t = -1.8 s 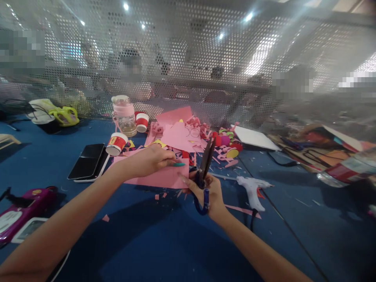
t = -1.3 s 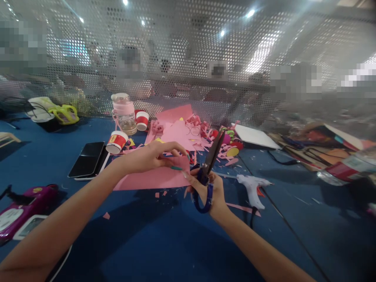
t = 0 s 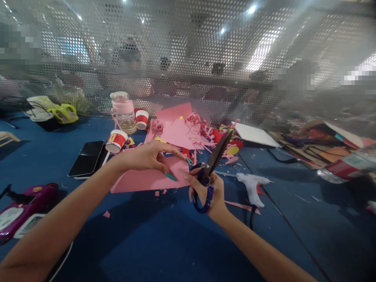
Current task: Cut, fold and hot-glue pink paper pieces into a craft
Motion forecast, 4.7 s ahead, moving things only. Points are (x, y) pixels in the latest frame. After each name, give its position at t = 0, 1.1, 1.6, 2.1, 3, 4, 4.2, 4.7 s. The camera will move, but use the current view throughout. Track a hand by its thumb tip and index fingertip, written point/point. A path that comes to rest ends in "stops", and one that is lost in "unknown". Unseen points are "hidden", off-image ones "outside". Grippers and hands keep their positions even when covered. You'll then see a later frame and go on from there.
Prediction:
blue-handled scissors: (206, 174) (193, 182) stops
folded pink paper sheet: (154, 179) (136, 160) stops
left hand: (172, 174)/(188, 160) (156, 148)/(167, 128) (155, 147)/(168, 129) (157, 148)/(169, 128) (158, 149)/(170, 129) stops
right hand: (182, 175)/(191, 174) (183, 180)/(186, 193) (182, 181)/(186, 194) (183, 179)/(189, 194) (184, 179)/(189, 193) (182, 176)/(193, 194) stops

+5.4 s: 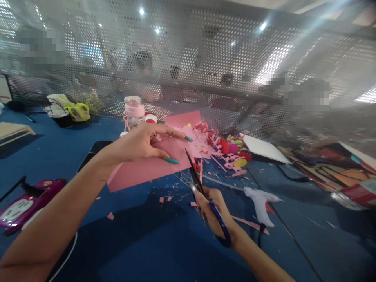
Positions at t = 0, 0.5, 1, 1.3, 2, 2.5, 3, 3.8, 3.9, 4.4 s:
folded pink paper sheet: (149, 167) (150, 167) (146, 162) (146, 161) (154, 176) (157, 182) (159, 177) (155, 181) stops
left hand: (171, 158)/(186, 138) (171, 157)/(185, 138) (167, 152)/(178, 131) (167, 150)/(177, 130) (174, 165)/(195, 134) (182, 169)/(194, 131) (182, 161)/(168, 165) (184, 164)/(180, 168) (184, 164)/(176, 169) (185, 163)/(176, 169)
right hand: (189, 187)/(202, 205) (189, 188)/(204, 209) (189, 201)/(187, 202) (192, 196)/(197, 209) (192, 192)/(195, 206) (192, 191)/(197, 204) stops

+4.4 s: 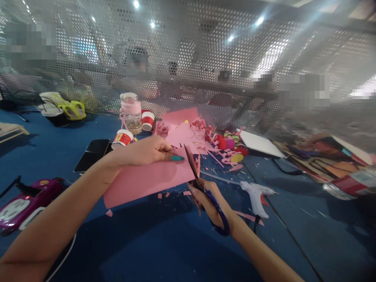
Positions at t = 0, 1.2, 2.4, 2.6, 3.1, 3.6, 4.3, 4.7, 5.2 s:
blue-handled scissors: (200, 186) (200, 186) (205, 180) (212, 177) (210, 167) (210, 170) (224, 190) stops
folded pink paper sheet: (150, 177) (151, 178) (151, 170) (146, 165) (138, 156) stops
short folded pink paper strip: hidden hidden (176, 182) (176, 182) (178, 184) (176, 165) (179, 166) (181, 154) (184, 156)
left hand: (181, 159)/(174, 164) (177, 159)/(172, 165) (176, 153)/(159, 155) (169, 142)/(161, 145) (176, 187)/(185, 170) (182, 162)/(177, 161) (176, 165)/(175, 158) (165, 151)/(168, 145) (174, 151)/(172, 148)
right hand: (188, 185)/(195, 197) (190, 183)/(195, 198) (197, 174)/(203, 190) (199, 170)/(206, 183) (207, 170)/(211, 170) (205, 168)/(213, 167) (179, 170)/(173, 169) (190, 154)/(187, 157) (171, 166)/(172, 168)

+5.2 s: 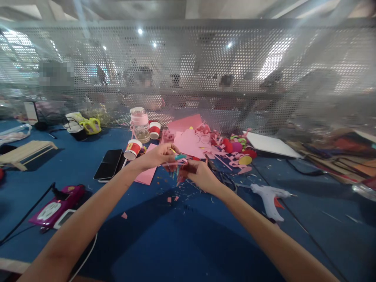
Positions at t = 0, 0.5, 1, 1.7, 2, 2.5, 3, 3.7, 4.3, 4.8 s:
folded pink paper sheet: (147, 172) (153, 163) (181, 160) (180, 160) (185, 151) (218, 131) (203, 140) (189, 149) stops
short folded pink paper strip: (187, 159) (205, 154) (205, 152) (185, 174) (188, 170) (240, 133) (224, 145) (210, 156) (217, 152) (193, 165)
left hand: (179, 156)/(177, 153) (158, 164)/(152, 148) (178, 156)/(174, 140) (154, 165)/(152, 152) (153, 153)/(155, 151) (155, 144)/(158, 142) (187, 191)/(193, 171) (184, 192)/(191, 173) (183, 171)/(185, 164) (175, 145)/(172, 148)
right hand: (178, 170)/(179, 172) (205, 156)/(205, 158) (207, 152)/(207, 156) (184, 179)/(187, 163) (193, 166)/(193, 167) (236, 139)/(249, 142) unknown

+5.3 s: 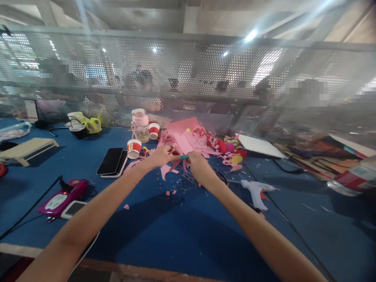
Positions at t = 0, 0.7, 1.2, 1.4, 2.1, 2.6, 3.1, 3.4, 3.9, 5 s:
white hot glue gun: (257, 192) (257, 192) (254, 188) (260, 191) (271, 165) (243, 161) (237, 137) (264, 117) (236, 140) (212, 160)
short folded pink paper strip: (181, 158) (184, 164) (199, 177) (223, 192) (191, 172) (177, 169) (180, 166) (181, 164) (184, 161) (171, 167)
long thin pink paper strip: (201, 172) (201, 172) (201, 172) (201, 172) (201, 172) (201, 172) (201, 172) (197, 173) (191, 174) (172, 176)
left hand: (183, 159)/(179, 157) (186, 167)/(178, 169) (202, 185)/(192, 183) (217, 190)/(208, 189) (191, 177)/(183, 180) (176, 173)/(175, 170) (201, 188)/(200, 178) (205, 174)/(206, 168) (192, 167)/(186, 165) (176, 177)/(173, 167)
right hand: (191, 161)/(185, 162) (187, 167)/(186, 167) (248, 194)/(261, 189) (252, 197)/(267, 190) (265, 177)/(276, 170) (258, 164)/(247, 157) (240, 145)/(242, 137) (264, 134)/(270, 119) (228, 147)/(229, 147) (205, 168)/(202, 173)

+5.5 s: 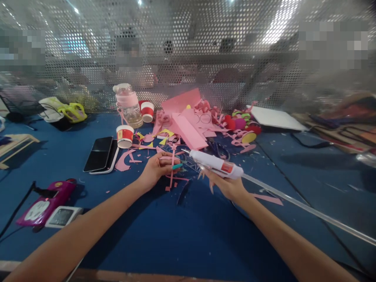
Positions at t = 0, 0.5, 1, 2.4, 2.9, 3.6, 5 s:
white hot glue gun: (216, 164) (205, 166) (203, 165) (202, 165) (202, 165) (220, 151) (229, 153)
short folded pink paper strip: (169, 159) (169, 158) (168, 158) (168, 159) (169, 159) (167, 156) (192, 195)
long thin pink paper strip: (173, 167) (173, 167) (173, 166) (173, 167) (173, 167) (168, 163) (212, 148)
left hand: (177, 167)/(172, 157) (178, 166)/(172, 157) (178, 167)/(172, 158) (178, 166)/(173, 158) (178, 166)/(173, 158) (174, 160)/(166, 153) (182, 179)/(188, 171)
right hand: (202, 171)/(207, 175) (194, 173)/(199, 174) (193, 170)/(196, 171) (194, 170)/(198, 172) (193, 171)/(196, 171) (219, 157)/(222, 154) (207, 153)/(207, 163)

